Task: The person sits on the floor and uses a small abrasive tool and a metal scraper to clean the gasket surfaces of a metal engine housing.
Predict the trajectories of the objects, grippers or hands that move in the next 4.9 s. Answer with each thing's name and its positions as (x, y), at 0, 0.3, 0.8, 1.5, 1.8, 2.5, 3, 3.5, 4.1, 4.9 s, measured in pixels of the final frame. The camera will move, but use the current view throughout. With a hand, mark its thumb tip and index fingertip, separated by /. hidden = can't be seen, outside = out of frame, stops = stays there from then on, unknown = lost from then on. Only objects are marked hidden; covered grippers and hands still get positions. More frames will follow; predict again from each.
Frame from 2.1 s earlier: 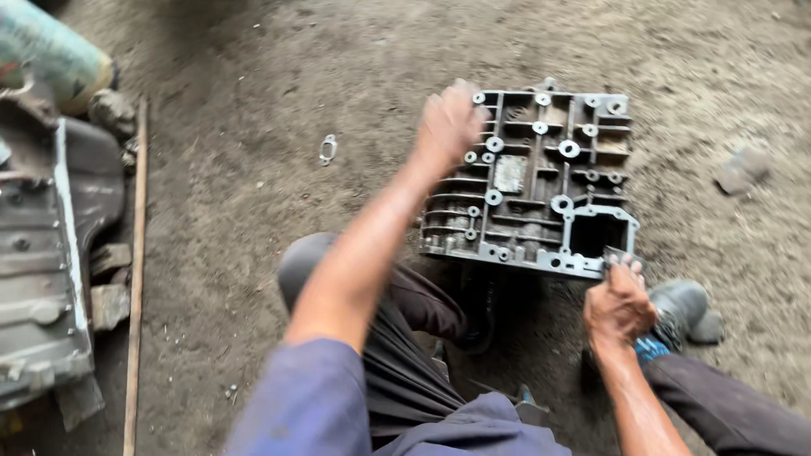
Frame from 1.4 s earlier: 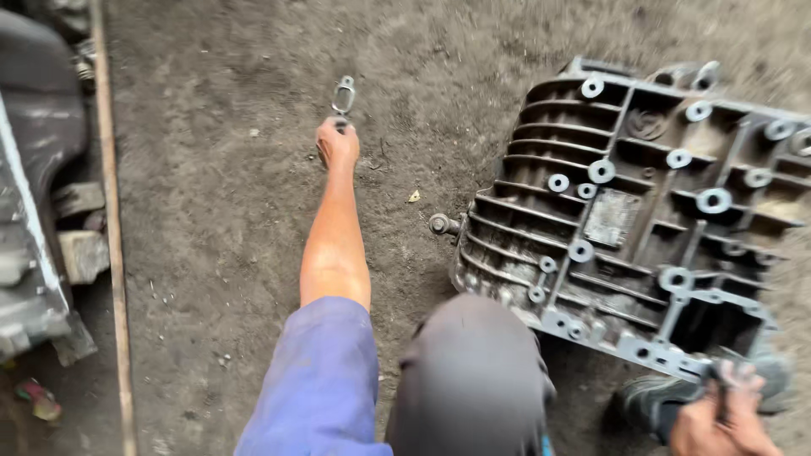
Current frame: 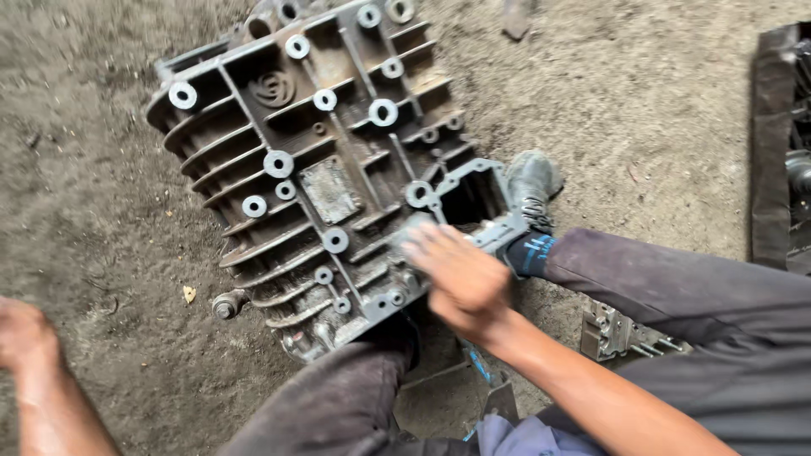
oval metal flange used as a scraper: hidden (157, 246) (550, 206) (592, 230) (515, 243) (500, 210) (493, 212) (488, 210) (490, 210) (490, 220)
small gray piece of sandpaper: (413, 236) (420, 234) (366, 221) stops
left hand: (39, 251)/(21, 248) (179, 250)/(164, 223) (477, 191)/(487, 164) (593, 203)/(580, 198) (492, 221)/(474, 219) (470, 211)/(465, 224) (472, 216)/(466, 237) (469, 211)/(469, 237) (468, 209)/(453, 231) (470, 216)/(455, 231)
right hand: (447, 266)/(412, 240) (423, 294)/(427, 237) (568, 194)/(531, 191) (583, 202)/(557, 218) (517, 218)/(502, 234) (493, 180)/(486, 192) (483, 184)/(482, 198) (484, 186)/(488, 203) (486, 182)/(492, 197) (484, 190)/(487, 202)

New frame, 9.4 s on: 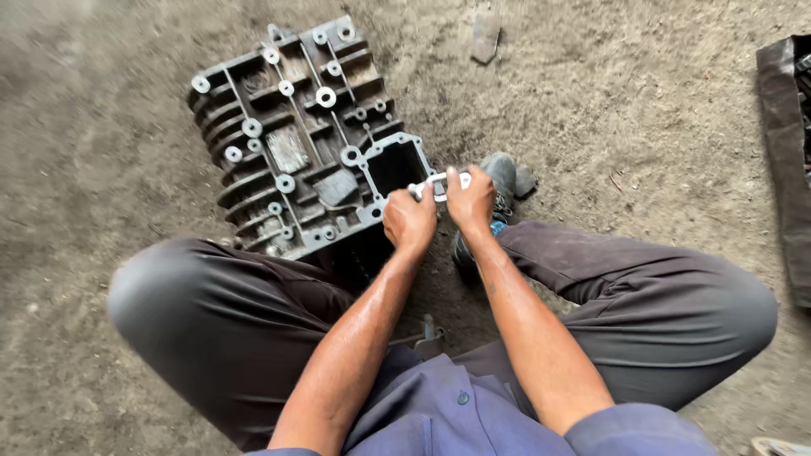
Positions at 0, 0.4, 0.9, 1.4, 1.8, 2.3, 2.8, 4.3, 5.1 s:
oval metal flange used as a scraper: (441, 187) (440, 187) (365, 163) (292, 156) stops
small gray piece of sandpaper: (336, 187) (336, 187) (336, 187) (336, 187) (331, 186) (435, 230) (432, 170) (440, 166) (432, 169)
left hand: (430, 183)/(417, 201) (430, 186)/(416, 204) (348, 159)/(354, 170) (343, 200)/(333, 181) (317, 191)/(327, 187) (417, 218)/(425, 213) (325, 167)/(297, 140) (334, 164)/(310, 139) (338, 166)/(311, 140)
right hand: (451, 173)/(461, 186) (447, 166)/(459, 175) (457, 170)/(452, 186) (456, 177)/(451, 180) (460, 177)/(456, 176) (446, 207)/(435, 177) (441, 162)/(436, 149) (449, 172)/(451, 168) (452, 180)/(438, 164)

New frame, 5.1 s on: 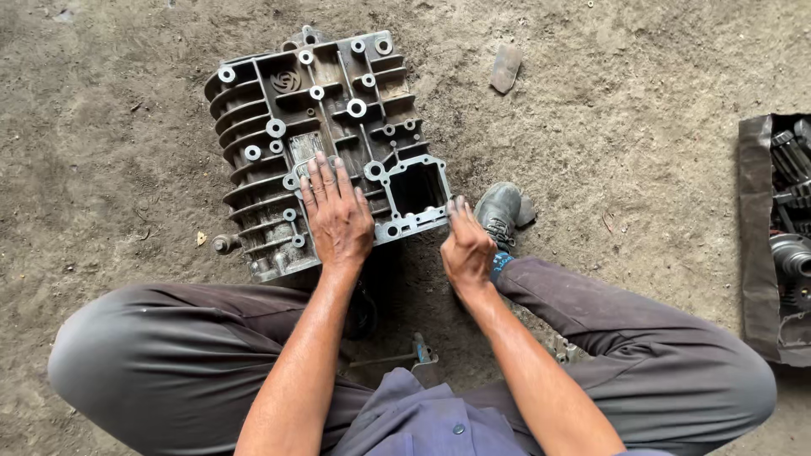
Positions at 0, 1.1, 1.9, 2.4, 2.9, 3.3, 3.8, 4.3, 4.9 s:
small gray piece of sandpaper: (455, 205) (455, 219) (460, 217) (457, 198) (455, 191) (448, 201) (446, 210) (434, 220) (427, 218)
right hand: (463, 216)/(452, 198) (463, 231)/(449, 216) (466, 226)/(457, 212) (470, 212)/(452, 196) (462, 204)/(452, 196) (456, 215)/(442, 196) (457, 217)/(440, 200) (446, 238)/(429, 219) (434, 227)/(417, 212)

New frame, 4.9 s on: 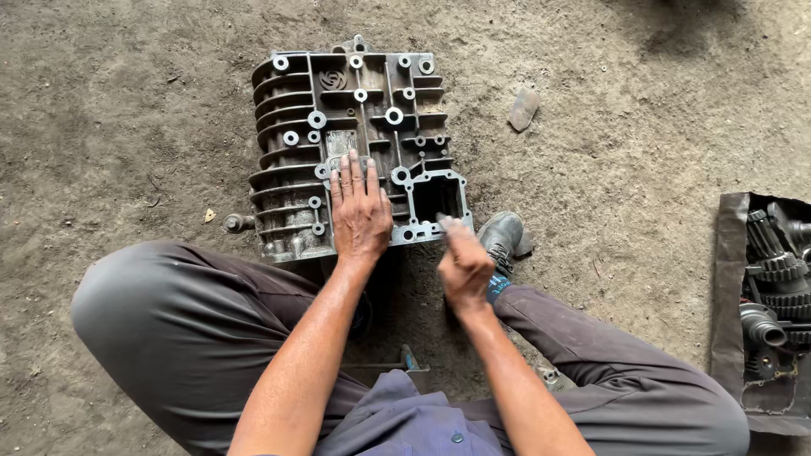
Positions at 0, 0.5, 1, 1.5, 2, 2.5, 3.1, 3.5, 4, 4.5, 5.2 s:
small gray piece of sandpaper: (451, 224) (416, 231) (418, 234) (425, 223) (457, 218) (451, 224) (414, 236) (417, 238) (421, 232) (422, 209) (413, 235)
right hand: (457, 233)/(444, 217) (422, 248)/(404, 229) (422, 248)/(403, 233) (426, 248)/(409, 221) (460, 234)/(449, 221) (454, 238)/(440, 224) (419, 256)/(403, 238) (424, 256)/(409, 241) (424, 248)/(409, 228) (422, 229)/(407, 210) (416, 253)/(399, 236)

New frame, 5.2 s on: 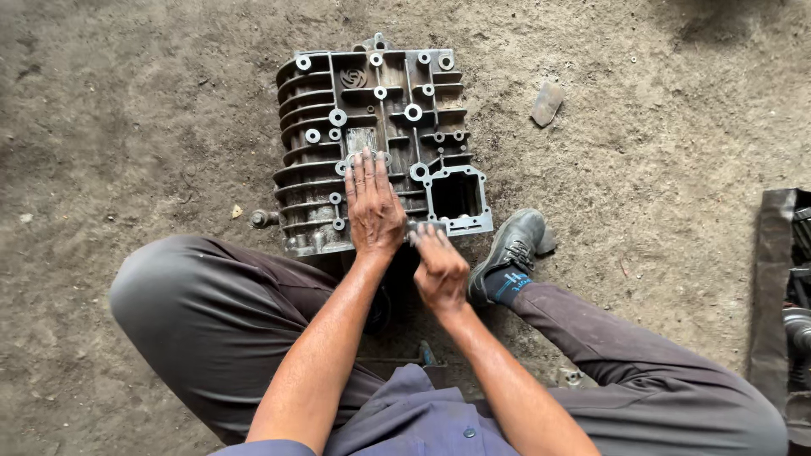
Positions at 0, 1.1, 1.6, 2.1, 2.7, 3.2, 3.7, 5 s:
small gray piece of sandpaper: (428, 229) (453, 247) (456, 226) (452, 226) (444, 237) (419, 238) (430, 184) (419, 163)
right hand: (431, 247)/(414, 230) (455, 251)/(454, 246) (455, 235)/(452, 222) (455, 242)/(441, 229) (450, 250)/(438, 229) (428, 257)/(415, 237) (439, 201)/(423, 179) (420, 183)/(408, 164)

